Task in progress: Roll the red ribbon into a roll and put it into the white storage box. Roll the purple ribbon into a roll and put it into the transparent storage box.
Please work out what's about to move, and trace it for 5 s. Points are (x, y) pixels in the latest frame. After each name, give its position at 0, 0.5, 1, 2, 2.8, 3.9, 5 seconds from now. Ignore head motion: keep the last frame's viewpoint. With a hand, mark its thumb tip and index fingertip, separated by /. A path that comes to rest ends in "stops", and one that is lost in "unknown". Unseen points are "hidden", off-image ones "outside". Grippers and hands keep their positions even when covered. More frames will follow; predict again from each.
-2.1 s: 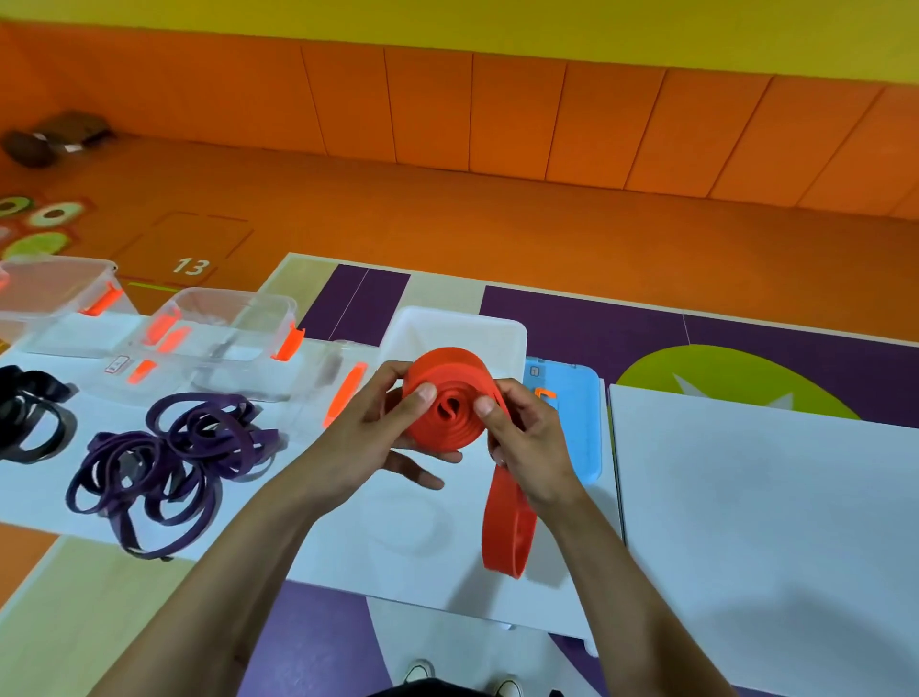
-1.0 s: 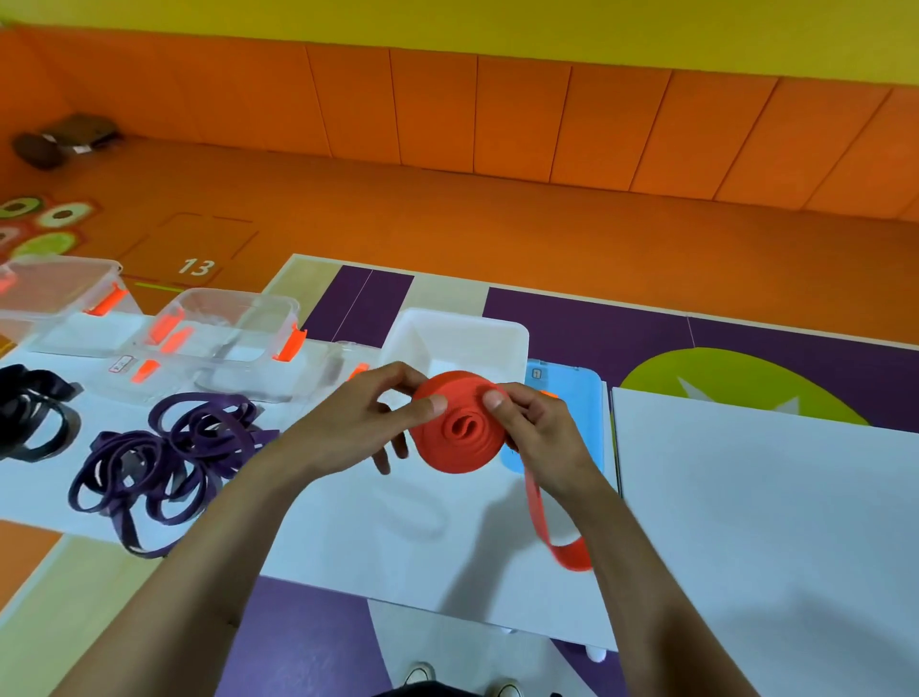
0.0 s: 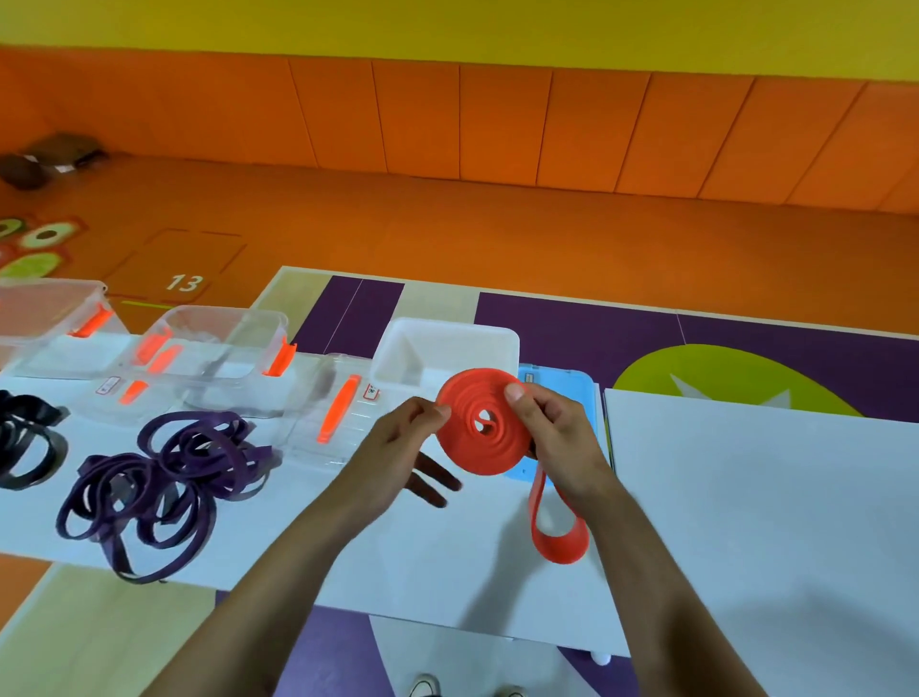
red ribbon: (484, 421) (484, 454) (503, 417) (455, 364) (453, 392) (465, 385) (465, 385)
left hand: (447, 404)/(450, 420) (473, 426)/(465, 420) (477, 408)/(474, 411) (425, 363)/(431, 352) (428, 385)/(431, 386) (404, 422)/(408, 405) (94, 618)/(105, 599)
right hand: (506, 383)/(486, 399) (494, 410)/(483, 411) (530, 407)/(539, 385) (470, 348)/(473, 330) (457, 394)/(472, 378) (440, 411)/(437, 385) (154, 551)/(156, 524)

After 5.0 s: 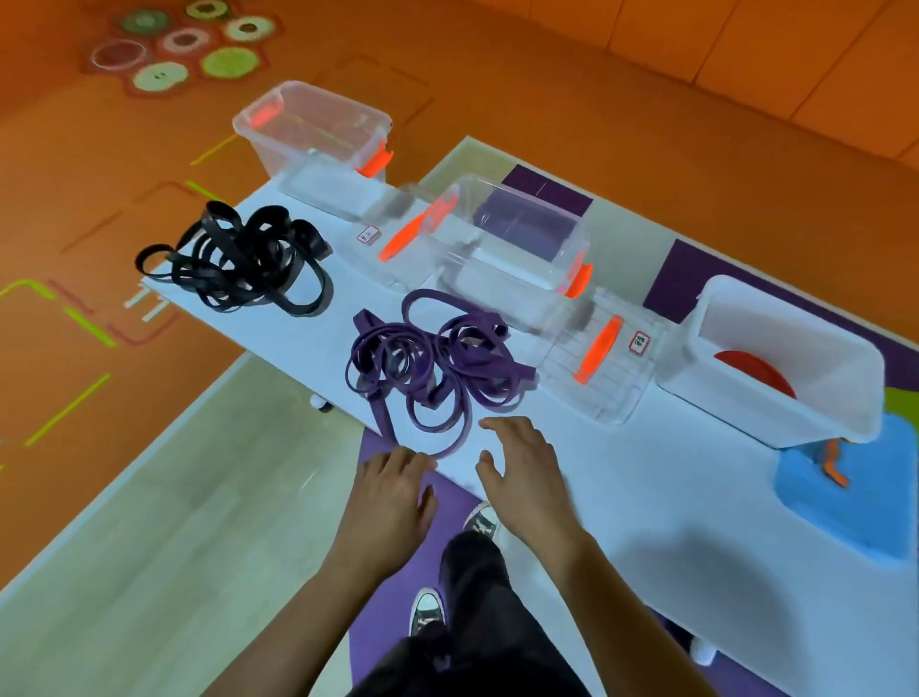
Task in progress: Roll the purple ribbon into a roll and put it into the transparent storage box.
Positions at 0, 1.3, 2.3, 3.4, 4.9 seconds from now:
purple ribbon: (477, 354) (475, 342) (649, 355) (509, 355) (464, 236)
purple ribbon: (402, 374) (382, 353) (373, 340) (324, 269) (324, 269)
left hand: (427, 491)/(428, 473) (377, 386)/(392, 361) (384, 346)/(370, 331) (465, 348)/(483, 337) (474, 214)/(466, 197)
right hand: (488, 452)/(483, 422) (481, 387)/(496, 387) (657, 354)/(682, 350) (524, 357)/(510, 361) (514, 223)/(467, 237)

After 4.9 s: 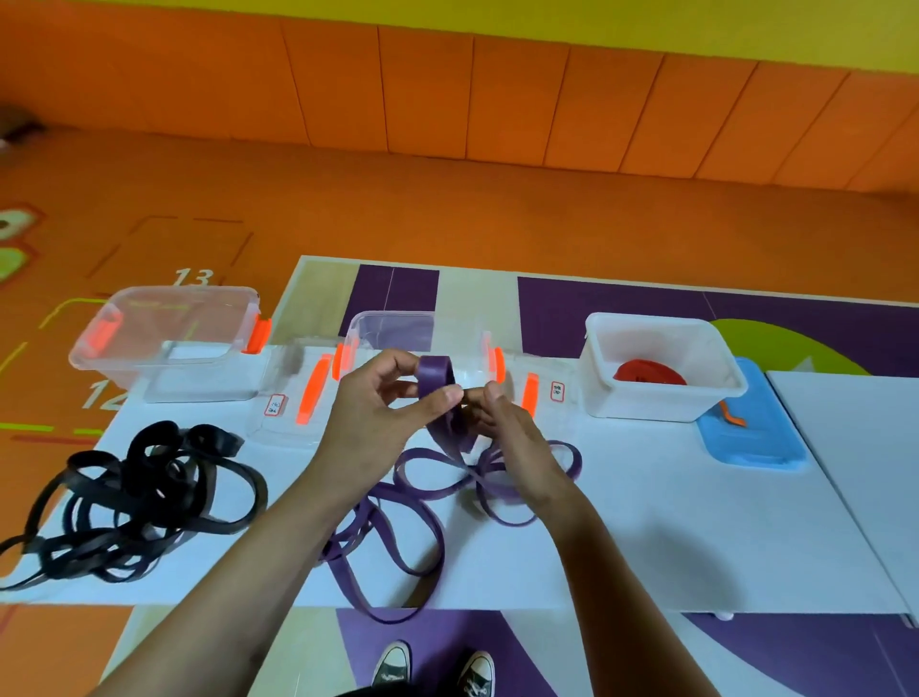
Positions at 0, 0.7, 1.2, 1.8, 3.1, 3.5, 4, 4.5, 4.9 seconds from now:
purple ribbon: (445, 410) (433, 366) (410, 354) (422, 353) (417, 395) (423, 355) (417, 371) (423, 356) (421, 375)
left hand: (458, 394)/(441, 382) (413, 349)/(377, 352) (402, 350)/(402, 309) (399, 337)/(394, 321) (417, 397)/(425, 382) (414, 355)/(415, 339) (427, 374)/(428, 366) (436, 360)/(435, 352) (429, 371)/(429, 357)
right hand: (487, 382)/(442, 406) (415, 389)/(416, 385) (410, 361)/(397, 325) (417, 354)/(421, 367) (420, 402)/(385, 351) (413, 376)/(427, 326) (419, 384)/(407, 324) (407, 397)/(420, 347) (424, 393)/(419, 322)

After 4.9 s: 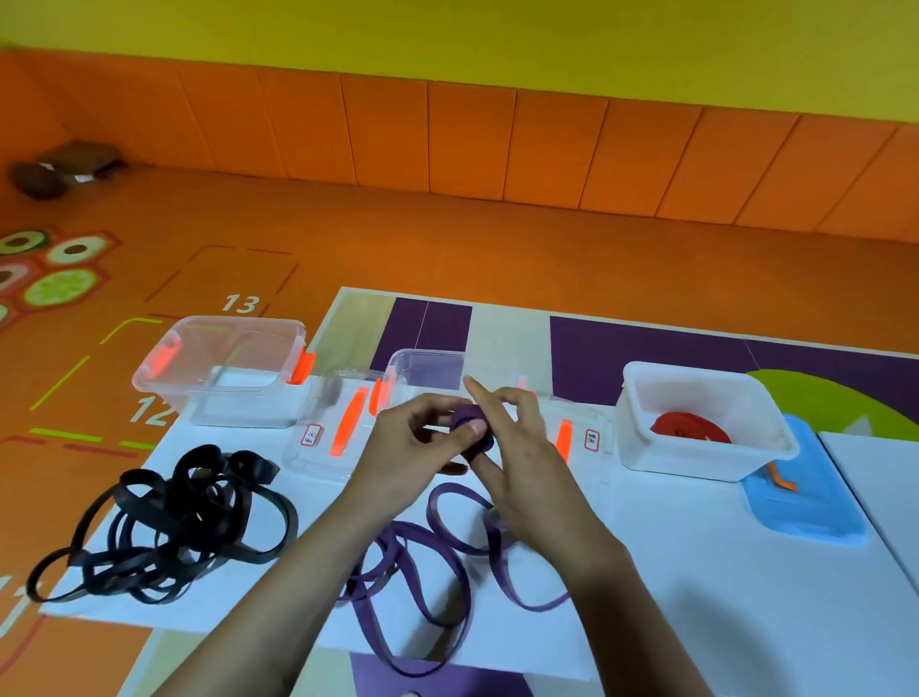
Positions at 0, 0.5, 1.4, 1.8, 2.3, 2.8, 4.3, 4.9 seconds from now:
purple ribbon: (470, 428) (477, 419) (480, 431) (487, 421) (488, 445) (484, 443) (483, 418) (476, 454)
left hand: (478, 425)/(478, 411) (458, 419)/(457, 400) (466, 438)/(467, 413) (484, 432)/(479, 413) (473, 439)/(476, 420) (461, 442)/(469, 429) (453, 406)/(465, 404) (470, 442)/(471, 426)
right hand: (471, 446)/(470, 377) (475, 435)/(477, 405) (476, 438)/(475, 415) (497, 430)/(487, 412) (495, 450)/(493, 432) (495, 445)/(486, 429) (499, 425)/(492, 413) (485, 455)/(482, 437)

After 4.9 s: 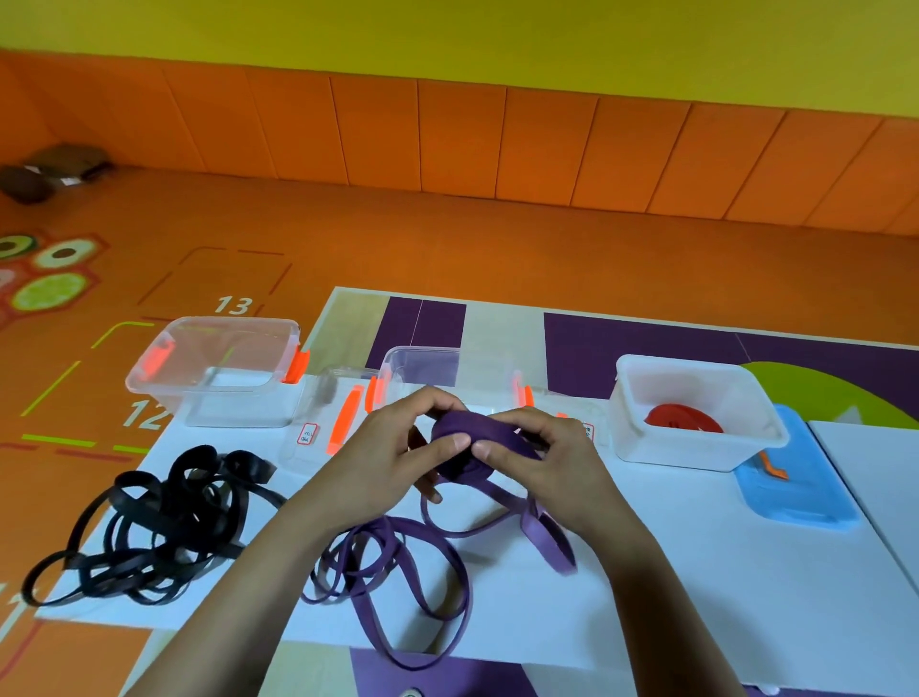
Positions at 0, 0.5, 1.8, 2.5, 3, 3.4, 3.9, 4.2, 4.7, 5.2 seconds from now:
purple ribbon: (471, 444) (482, 430) (470, 435) (427, 394) (451, 427) (461, 436) (468, 413) (464, 431) (464, 419) (461, 411)
left hand: (464, 433)/(465, 417) (456, 427)/(460, 419) (472, 429)/(474, 408) (427, 385)/(434, 370) (452, 420)/(458, 402) (456, 420)/(461, 409) (440, 390)/(456, 390) (430, 407)/(444, 421) (453, 399)/(451, 398) (450, 397)/(450, 392)
right hand: (480, 445)/(476, 427) (500, 424)/(494, 407) (484, 458)/(488, 435) (524, 478)/(539, 450) (493, 501)/(501, 410) (480, 444)/(478, 430) (497, 417)/(482, 416) (497, 428)/(487, 428) (485, 415)/(491, 407) (500, 429)/(494, 393)

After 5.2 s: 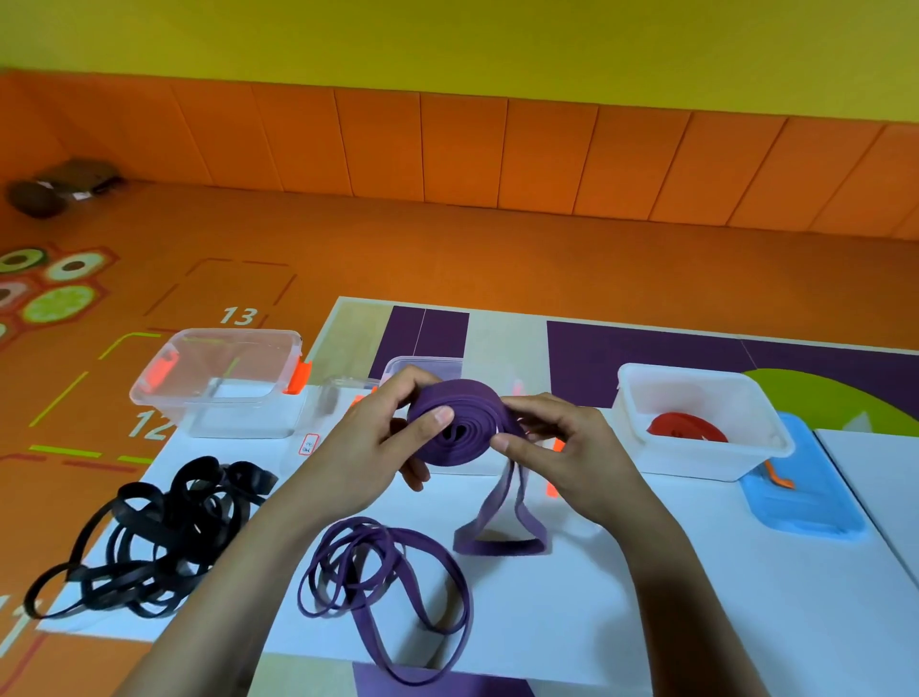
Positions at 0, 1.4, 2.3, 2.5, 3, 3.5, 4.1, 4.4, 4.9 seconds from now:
purple ribbon: (457, 423) (477, 429) (481, 422) (483, 415) (472, 454) (479, 411) (471, 459) (474, 420) (470, 477)
left hand: (445, 409)/(446, 403) (450, 422)/(457, 418) (455, 418)/(452, 405) (453, 419)/(454, 416) (473, 454)/(461, 431) (459, 414)/(444, 405) (465, 429)/(471, 419) (441, 398)/(446, 393) (465, 435)/(466, 432)
right hand: (496, 440)/(491, 403) (508, 415)/(494, 404) (514, 429)/(506, 417) (520, 407)/(511, 395) (484, 441)/(477, 426) (523, 407)/(511, 385) (499, 432)/(487, 415) (518, 411)/(498, 398) (493, 440)/(480, 435)

